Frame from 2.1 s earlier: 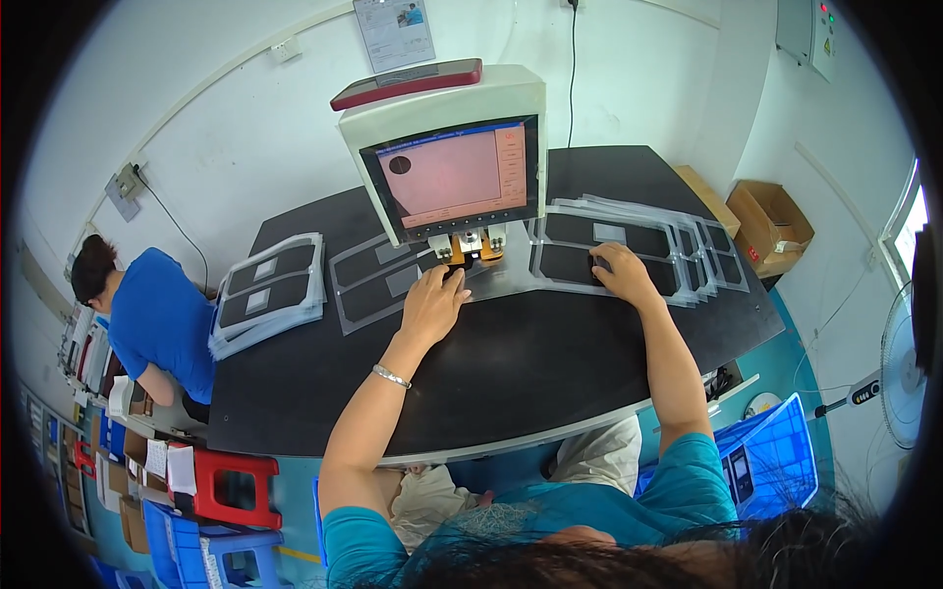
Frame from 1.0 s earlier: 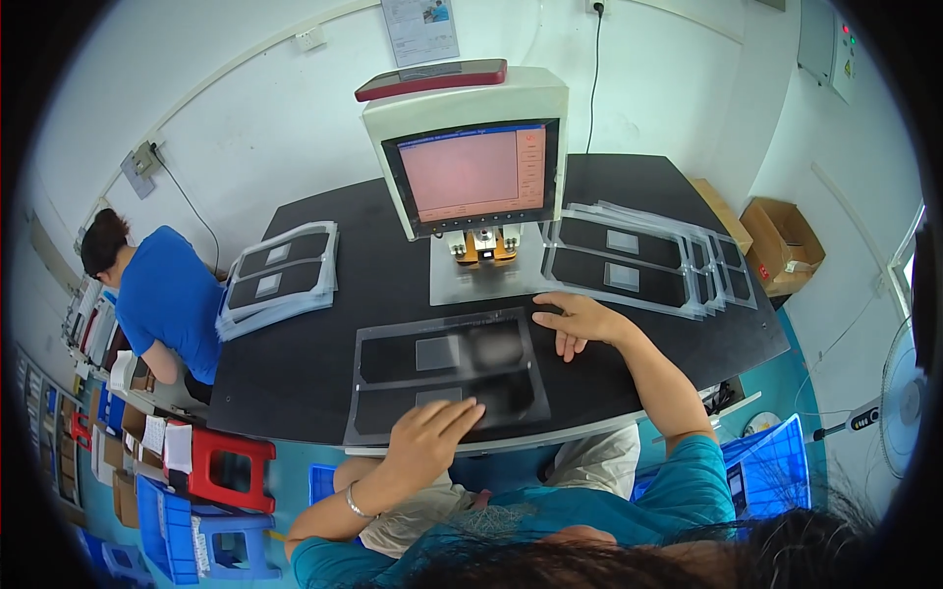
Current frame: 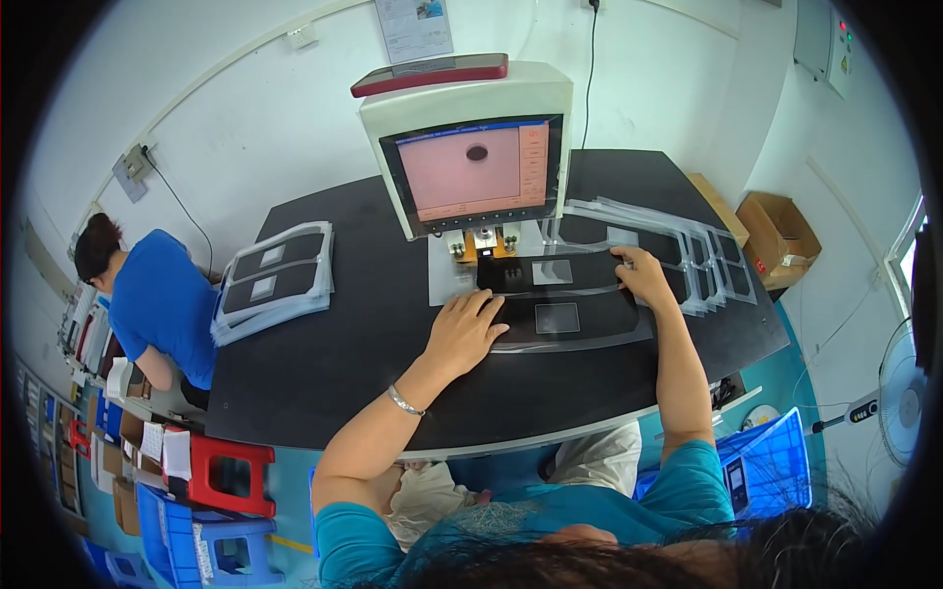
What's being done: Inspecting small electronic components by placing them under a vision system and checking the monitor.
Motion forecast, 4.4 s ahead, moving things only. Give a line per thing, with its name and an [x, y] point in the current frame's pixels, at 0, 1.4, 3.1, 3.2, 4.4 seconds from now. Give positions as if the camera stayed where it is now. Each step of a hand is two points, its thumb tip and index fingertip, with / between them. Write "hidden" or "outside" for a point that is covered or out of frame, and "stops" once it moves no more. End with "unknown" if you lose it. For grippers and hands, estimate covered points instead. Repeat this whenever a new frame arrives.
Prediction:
clear film sheet with two black panels: [557, 296] [564, 268] [616, 255] [615, 256] [628, 256]
clear film sheet with two black panels: [270, 272] [364, 295] [424, 305] stops
left hand: [503, 325]/[498, 297] [426, 308]/[440, 286] [504, 337]/[507, 312] [505, 336]/[508, 311] [494, 343]/[500, 313]
right hand: [620, 269]/[614, 250] [621, 255]/[627, 233] [631, 256]/[639, 230] [614, 258]/[622, 232] [607, 272]/[611, 250]

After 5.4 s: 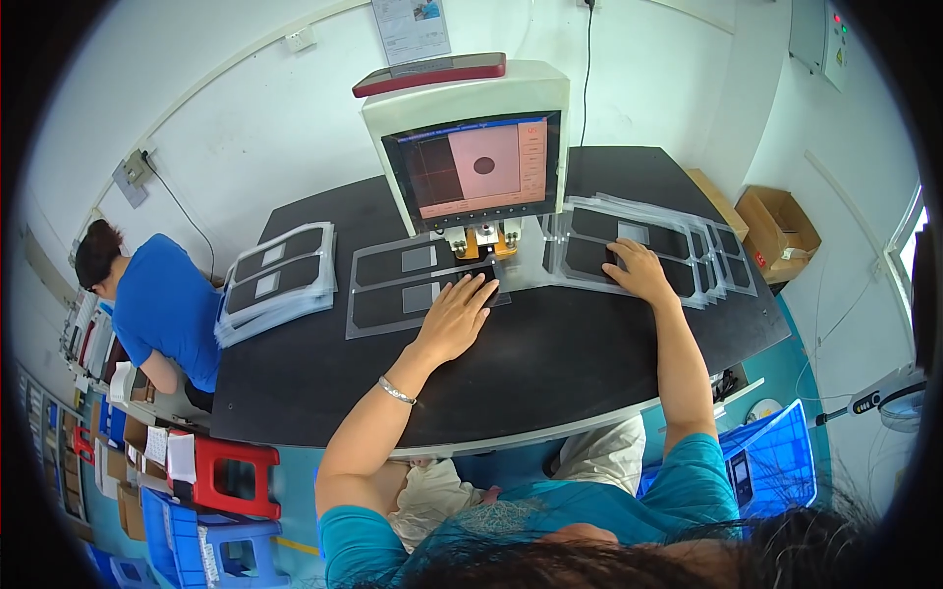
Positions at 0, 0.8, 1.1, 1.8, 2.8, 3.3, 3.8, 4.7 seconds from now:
clear film sheet with two black panels: [420, 280] [412, 257] [412, 256] [523, 299] [559, 289] [561, 266] [559, 270] [567, 245]
clear film sheet with two black panels: [273, 269] [273, 269] [273, 269] [273, 269] [275, 271] [287, 266] [375, 284] [380, 286]
left hand: [486, 310]/[492, 280] [456, 280]/[473, 265] [456, 281]/[471, 265] [522, 339]/[535, 323] [310, 274]/[304, 275] [324, 264]/[318, 240] [439, 301]/[447, 287] [446, 304]/[452, 288]
right hand: [607, 267]/[612, 245] [606, 268]/[611, 246] [607, 265]/[610, 245] [582, 277]/[578, 252] [618, 267]/[613, 246] [622, 253]/[621, 231] [620, 257]/[619, 234] [623, 242]/[630, 219]

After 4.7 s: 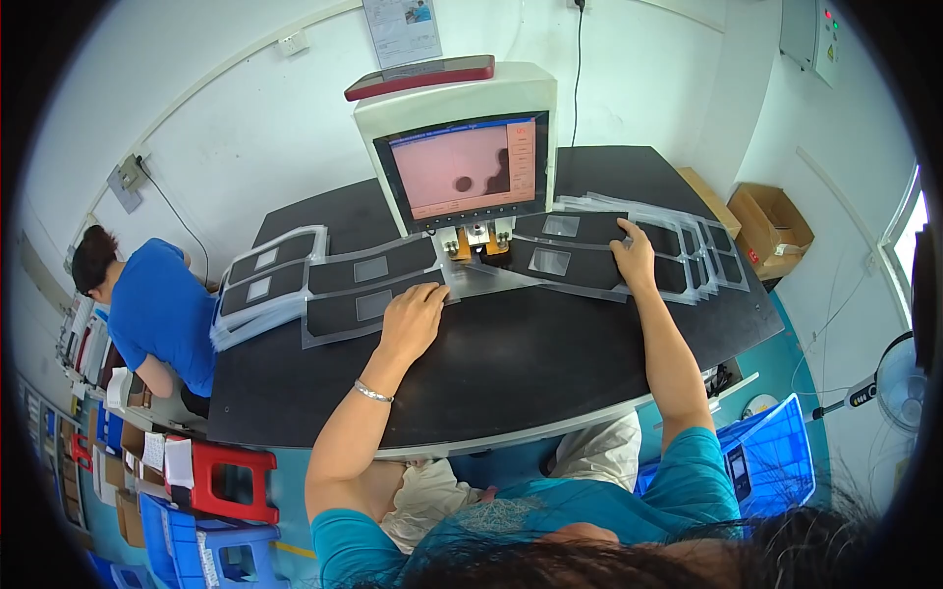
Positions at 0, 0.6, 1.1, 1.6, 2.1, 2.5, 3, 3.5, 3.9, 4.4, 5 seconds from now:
clear film sheet with two black panels: [558, 244] [577, 243] [599, 247] [603, 245] [603, 245] [603, 245] [603, 245] [603, 245] [603, 245] [603, 245] hidden
clear film sheet with two black panels: [373, 287] [385, 298] [418, 302] [421, 301] [416, 283] [415, 283] [405, 262] [405, 260] [412, 269] [544, 290] [550, 286]
left hand: [439, 304]/[445, 288] [447, 316]/[464, 294] [479, 332]/[499, 312] [492, 335]/[499, 309] [485, 308]/[490, 278] [467, 317]/[475, 291] [437, 291]/[462, 265] [433, 290]/[455, 265] [438, 299]/[461, 278] [427, 288]/[423, 268] [314, 290]/[300, 277]
right hand: [614, 240]/[620, 218] [630, 248]/[632, 216] [592, 260]/[598, 233] [596, 269]/[600, 247] [596, 268]/[600, 248] [596, 268]/[599, 248] [595, 268]/[599, 249] [595, 265]/[594, 244] [559, 269]/[553, 261] [605, 266]/[602, 242] [610, 262]/[608, 239]

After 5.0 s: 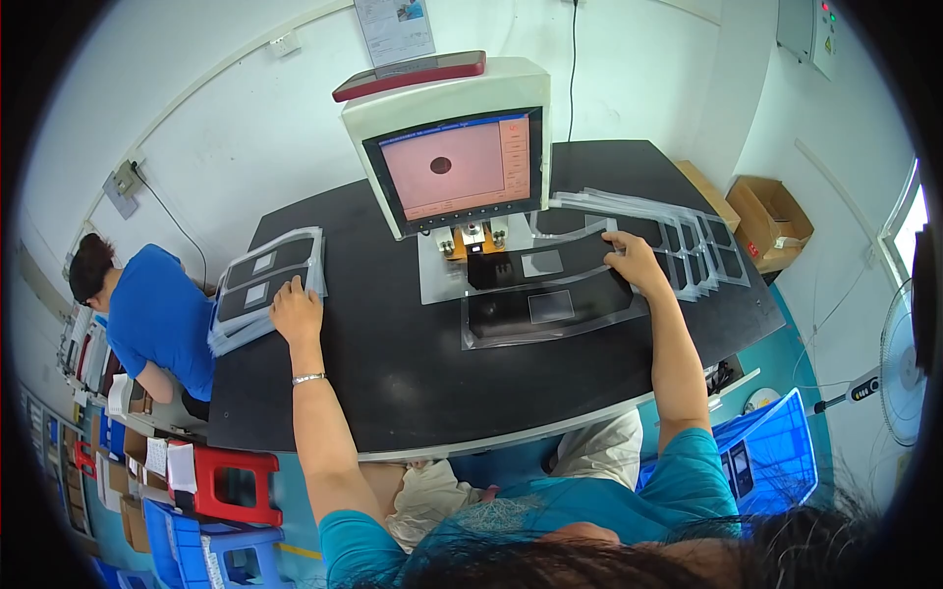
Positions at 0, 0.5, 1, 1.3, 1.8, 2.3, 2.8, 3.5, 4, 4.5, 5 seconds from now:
clear film sheet with two black panels: [548, 284] [551, 274] [549, 266] [551, 263] [556, 241] [556, 239] [601, 240] stops
clear film sheet with two black panels: [262, 277] [263, 275] [270, 280] [355, 284] [368, 292] [368, 292] [414, 307] [416, 301] [408, 281] [407, 281] [397, 264]
left hand: [311, 291]/[297, 279] [312, 288]/[294, 278] [294, 281]/[290, 284] [399, 287]/[408, 272] [423, 312]/[435, 292] [429, 309]/[439, 288] [484, 335]/[494, 312] [480, 342]/[491, 316] [475, 308]/[481, 283] [456, 312]/[467, 286] [432, 290]/[445, 276]
right hand: [609, 259]/[607, 235] [609, 253]/[610, 229] [609, 248]/[612, 223] [611, 246]/[615, 223] [614, 236]/[624, 212] [615, 232]/[627, 213] [662, 234]/[676, 213] unknown

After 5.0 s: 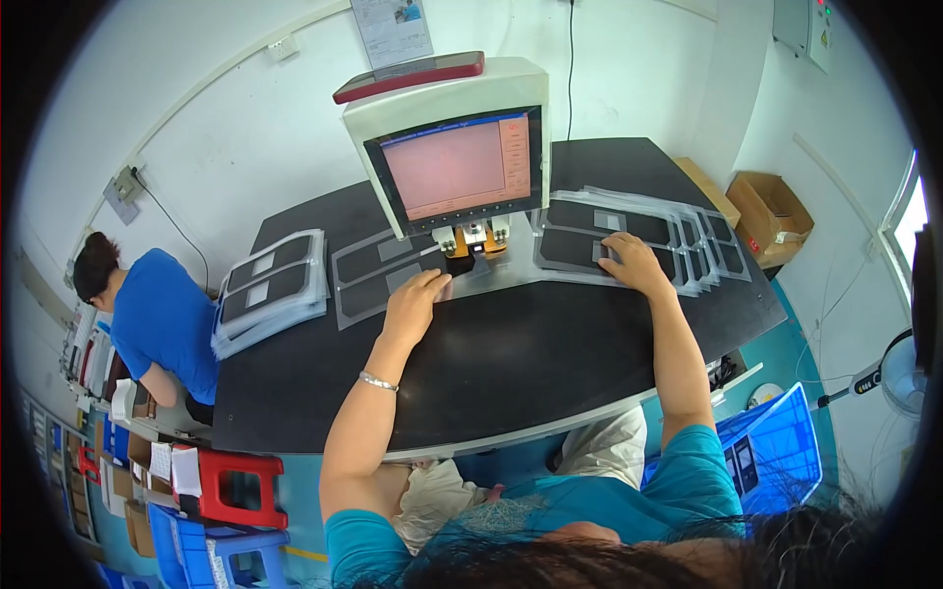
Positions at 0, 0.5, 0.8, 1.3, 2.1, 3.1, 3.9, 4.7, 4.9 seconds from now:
clear film sheet with two black panels: [399, 265] [402, 264] [402, 262] [399, 264] [549, 281] [555, 268] [551, 260] [556, 249] [559, 237]
clear film sheet with two black panels: [264, 278] [264, 278] [264, 278] [264, 278] [264, 278] [275, 278] [282, 272] [366, 287] [374, 293]
left hand: [434, 291]/[447, 276] [425, 298]/[450, 272] [427, 294]/[453, 271] [426, 295]/[452, 271] [331, 275]/[313, 257] [303, 278]/[300, 283] [311, 265]/[309, 259] [418, 301]/[432, 280] [429, 307]/[442, 289]
right hand: [602, 262]/[605, 242] [603, 262]/[605, 243] [603, 262]/[605, 243] [586, 255]/[584, 237] [611, 259]/[608, 239] [612, 253]/[610, 230] [612, 250]/[612, 226] [615, 242]/[617, 219] [618, 237]/[624, 211]

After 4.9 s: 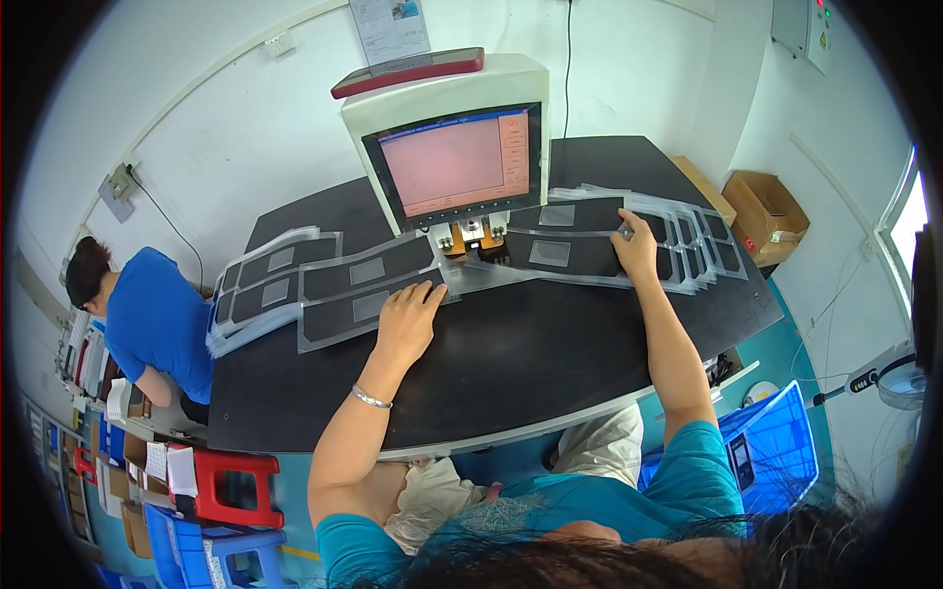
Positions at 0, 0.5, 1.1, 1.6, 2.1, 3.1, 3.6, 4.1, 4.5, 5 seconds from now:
clear film sheet with two black panels: [556, 234] [553, 231] [596, 235] [599, 236] [609, 237] stops
clear film sheet with two black panels: [370, 290] [372, 291] [412, 307] [417, 304] [414, 290] [406, 273] [399, 263] [397, 263] [480, 297] [547, 279]
left hand: [426, 305]/[439, 286] [431, 307]/[440, 286] [476, 330]/[488, 310] [486, 331]/[494, 306] [477, 317]/[485, 295] [447, 298]/[463, 284] [443, 284]/[450, 266] [440, 283]/[449, 267] [510, 345]/[527, 329] [332, 309]/[342, 280]
right hand: [614, 234]/[620, 209] [611, 231]/[619, 206] [656, 240]/[663, 211] [585, 256]/[590, 226] [606, 260]/[611, 239] [604, 261]/[610, 240] [606, 259]/[611, 239] [572, 256]/[568, 240] [545, 275]/[542, 258] [608, 253]/[604, 233]

